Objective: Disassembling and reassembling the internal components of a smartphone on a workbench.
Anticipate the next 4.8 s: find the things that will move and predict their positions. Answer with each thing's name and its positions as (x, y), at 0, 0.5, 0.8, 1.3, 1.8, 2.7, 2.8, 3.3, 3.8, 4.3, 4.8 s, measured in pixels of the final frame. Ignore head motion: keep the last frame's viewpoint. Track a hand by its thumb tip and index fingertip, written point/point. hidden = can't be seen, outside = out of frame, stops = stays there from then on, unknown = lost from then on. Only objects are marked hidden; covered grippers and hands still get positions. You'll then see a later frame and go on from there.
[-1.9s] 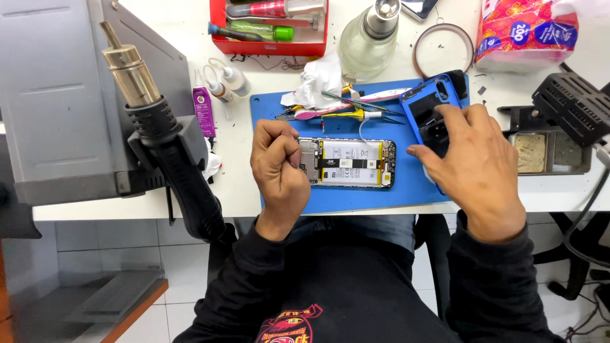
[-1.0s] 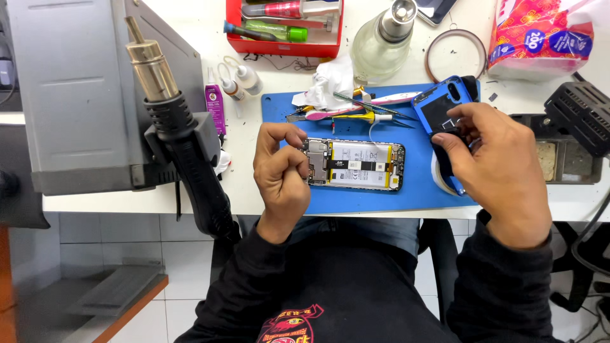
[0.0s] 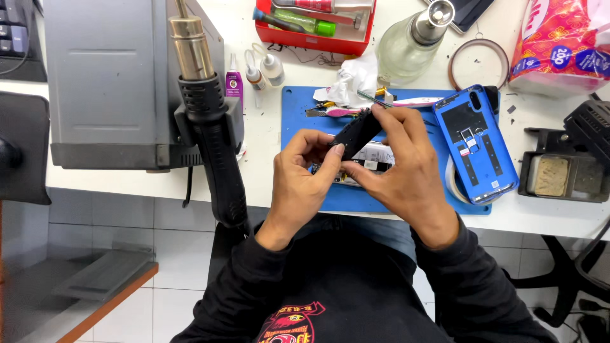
black plastic motherboard cover: (355, 135) (333, 158) (329, 159) (327, 159) (341, 158) (423, 162) (428, 159) (416, 159) stops
left hand: (340, 148)/(335, 144) (302, 145)/(310, 136) (301, 150)/(310, 139) (299, 150)/(306, 135) (303, 149)/(307, 132) (361, 131)/(358, 107) (364, 129)/(361, 110) (357, 129)/(356, 118) (333, 136)/(337, 128) (344, 138)/(343, 127) (336, 137)/(337, 125)
right hand: (343, 161)/(373, 107) (332, 184)/(340, 134) (335, 185)/(337, 146) (336, 183)/(337, 146) (344, 182)/(345, 140) (415, 191)/(422, 151) (416, 188)/(425, 149) (406, 98)/(403, 92) (400, 93)/(395, 92) (395, 97)/(394, 95) (404, 100)/(405, 101)

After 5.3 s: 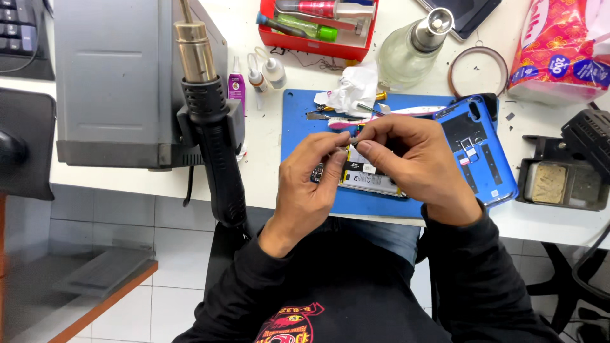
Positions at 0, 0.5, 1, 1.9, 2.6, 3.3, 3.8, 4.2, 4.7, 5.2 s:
small metal bracket: (352, 141) (341, 149) (340, 146) (334, 145) (338, 148) (334, 160) (331, 162) stops
left hand: (341, 151)/(351, 134) (334, 153)/(342, 143) (330, 148)/(336, 140) (328, 149)/(328, 131) (305, 146)/(312, 127) (313, 169)/(318, 150) (315, 170)/(321, 156) (313, 177)/(326, 161) stops
right hand: (358, 148)/(356, 145) (342, 151)/(339, 152) (340, 144)/(337, 142) (342, 151)/(336, 147) (339, 148)/(338, 143) (340, 165)/(341, 159) (336, 168)/(339, 165) (338, 168)/(342, 164) (340, 167)/(338, 168) (341, 168)/(337, 167)

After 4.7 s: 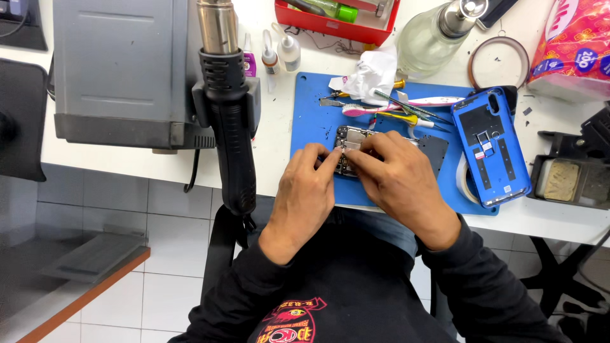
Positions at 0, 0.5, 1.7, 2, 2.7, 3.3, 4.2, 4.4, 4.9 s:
left hand: (323, 169)/(340, 153) (324, 167)/(340, 152) (324, 161)/(337, 151) (326, 163)/(337, 150) (335, 161)/(339, 152) (334, 160)/(340, 152) (335, 170)/(345, 154) (332, 172)/(344, 154) (338, 153)/(342, 151)
right hand: (354, 156)/(352, 158) (355, 157)/(351, 156) (355, 158)/(351, 155) (359, 161)/(350, 159) (353, 157)/(349, 155) (357, 161)/(347, 155) (356, 158)/(354, 147) stops

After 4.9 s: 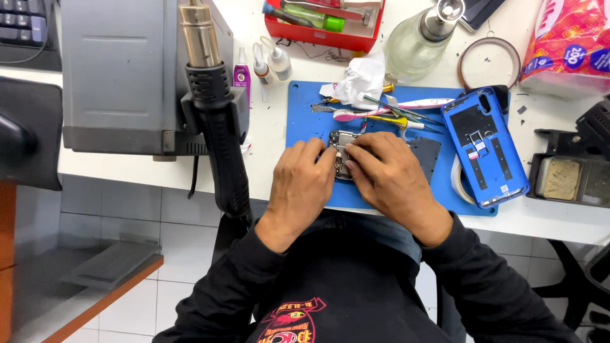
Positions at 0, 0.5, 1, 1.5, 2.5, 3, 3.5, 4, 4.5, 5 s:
black plastic motherboard cover: (425, 156) (425, 156) (425, 156) (425, 156) (425, 156) (418, 168) (418, 167) (400, 168) (341, 158) (340, 157)
left hand: (331, 157)/(335, 155) (327, 156)/(333, 158) (330, 152)/(332, 153) (330, 152)/(334, 153) (325, 171)/(337, 156) (326, 168)/(335, 159) (325, 159)/(336, 135) (326, 158)/(332, 134) (315, 157)/(320, 128) (312, 154)/(318, 125)
right hand: (350, 159)/(347, 149) (348, 159)/(347, 149) (347, 160)/(346, 150) (346, 161)/(346, 150) (361, 164)/(357, 144) (407, 198)/(405, 135) (409, 194)/(407, 134) (388, 188)/(398, 145) (331, 182)/(341, 150) (334, 173)/(337, 146)

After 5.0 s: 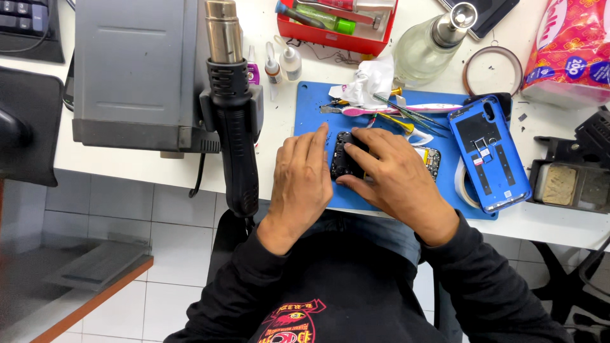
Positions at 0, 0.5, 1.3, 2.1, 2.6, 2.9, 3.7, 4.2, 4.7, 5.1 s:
black plastic motherboard cover: (348, 157) (348, 156) (351, 153) (354, 152) (357, 145) (359, 144) (363, 147) (366, 148) (359, 148) (365, 139)
left hand: (320, 154)/(327, 125) (324, 156)/(331, 131) (341, 165)/(343, 144) (342, 165)/(345, 146) (346, 164)/(364, 140) (347, 165)/(363, 143) (353, 160)/(361, 144) (358, 159)/(363, 145) (359, 162)/(361, 146) (367, 159)/(365, 140)
right hand: (341, 174)/(345, 147) (340, 174)/(343, 147) (346, 165)/(349, 153) (354, 174)/(351, 168) (354, 171)/(353, 165) (356, 178)/(358, 166) (383, 157)/(376, 159) (380, 157)/(374, 158) (402, 98)/(396, 91) (402, 100)/(393, 95)

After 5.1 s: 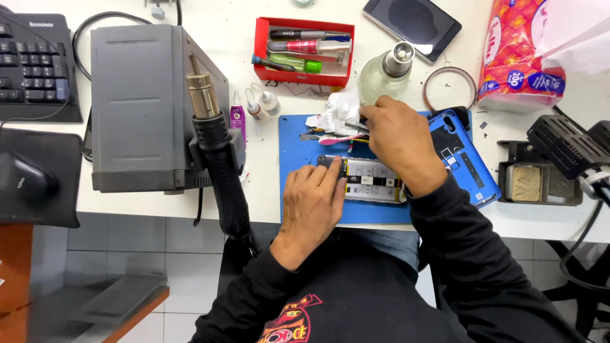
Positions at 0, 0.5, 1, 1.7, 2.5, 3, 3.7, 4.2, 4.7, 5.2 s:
gold precision screwdriver: (364, 120) (363, 122) (375, 123) (366, 158) (362, 161) (364, 160) (383, 158) (374, 133) (380, 136) (376, 161)
crumpled white tissue: (340, 112) (338, 116) (364, 159) (364, 159) (361, 146) (380, 115) (375, 115) stops
pink and white toothbrush: (358, 138) (358, 138) (358, 138) (358, 138) (358, 138) (358, 138) (364, 138) (353, 119) (345, 119) (345, 119)
left hand: (343, 179)/(341, 162) (343, 180)/(340, 162) (343, 181)/(337, 166) (351, 172)/(339, 156) (343, 168)/(338, 170) (345, 169)/(337, 169) (340, 173)/(327, 150) (331, 173)/(327, 155) (331, 174)/(331, 161) (324, 177)/(321, 160)
right hand: (373, 122)/(366, 119) (364, 126)/(360, 121) (413, 119)/(404, 117) (387, 147)/(377, 149) (366, 166)/(377, 158) (396, 131)/(385, 126) (374, 157)/(369, 151) (362, 130)/(355, 127) (372, 135)/(364, 125) (363, 158)/(358, 153)

